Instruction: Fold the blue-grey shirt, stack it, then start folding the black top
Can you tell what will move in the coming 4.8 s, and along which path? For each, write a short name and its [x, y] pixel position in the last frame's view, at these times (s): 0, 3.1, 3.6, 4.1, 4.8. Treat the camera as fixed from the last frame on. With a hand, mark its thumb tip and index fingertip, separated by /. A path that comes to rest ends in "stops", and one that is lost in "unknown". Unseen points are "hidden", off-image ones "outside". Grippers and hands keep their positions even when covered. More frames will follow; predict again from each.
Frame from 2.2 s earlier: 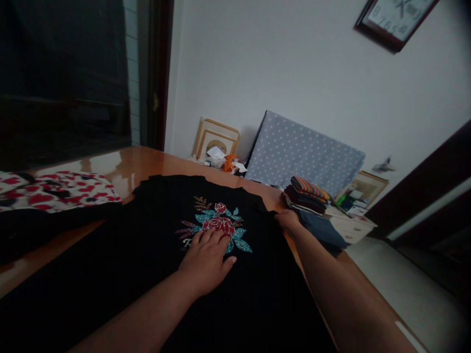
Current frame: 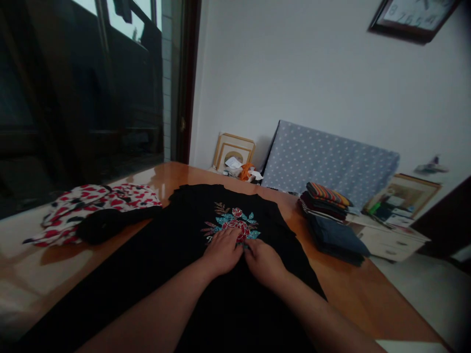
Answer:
black top with sequin rose: [221, 270] [218, 259] [219, 258] [221, 257] [209, 283]
left hand: [240, 245]/[243, 234] [190, 188]/[189, 179] [198, 186]/[201, 185] [213, 199]/[211, 194] [162, 223]/[163, 222]

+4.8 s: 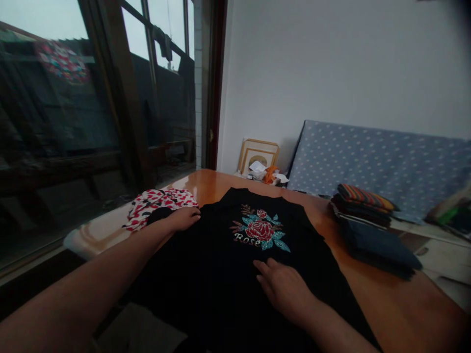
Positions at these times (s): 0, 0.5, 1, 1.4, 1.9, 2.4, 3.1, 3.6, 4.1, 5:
black top with sequin rose: [239, 270] [246, 261] [255, 250] [256, 253] [255, 254] [258, 286] [251, 294] [244, 293] [247, 288] [256, 266]
left hand: [201, 219]/[202, 218] [215, 203]/[211, 204] [235, 191]/[235, 182] [238, 194]/[237, 183] [235, 194]/[236, 193] [204, 225]/[210, 222] [177, 276]/[187, 270] [185, 227]/[183, 232] [206, 208]/[202, 207] [215, 206]/[213, 204]
right hand: [263, 278]/[254, 263] [290, 242]/[283, 242] [305, 206]/[305, 198] [294, 211]/[295, 201] [303, 214]/[302, 212] [326, 271]/[321, 261] outside/[336, 345] [350, 332]/[341, 323] [349, 276]/[346, 273] [330, 240]/[329, 238]

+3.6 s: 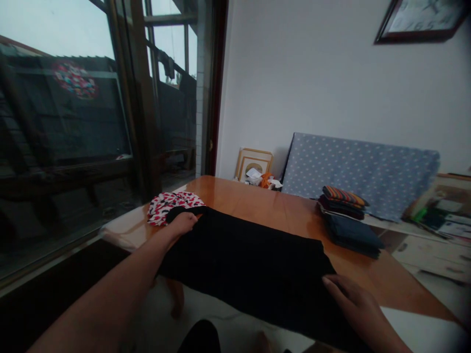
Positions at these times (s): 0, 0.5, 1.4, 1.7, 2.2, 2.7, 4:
black top with sequin rose: [250, 267] [252, 268] [257, 253] [263, 247] [259, 247] [259, 244] [261, 243]
left hand: [199, 220]/[197, 225] [214, 207]/[209, 206] [220, 206]/[218, 204] [226, 206]/[224, 199] [207, 223]/[208, 218] [224, 243]/[228, 232] [219, 251]/[224, 249]
right hand: [327, 283]/[322, 282] [329, 252]/[328, 252] [316, 230]/[316, 228] [308, 230]/[310, 224] [322, 264]/[323, 256] [313, 266]/[309, 255] [308, 281]/[299, 271]

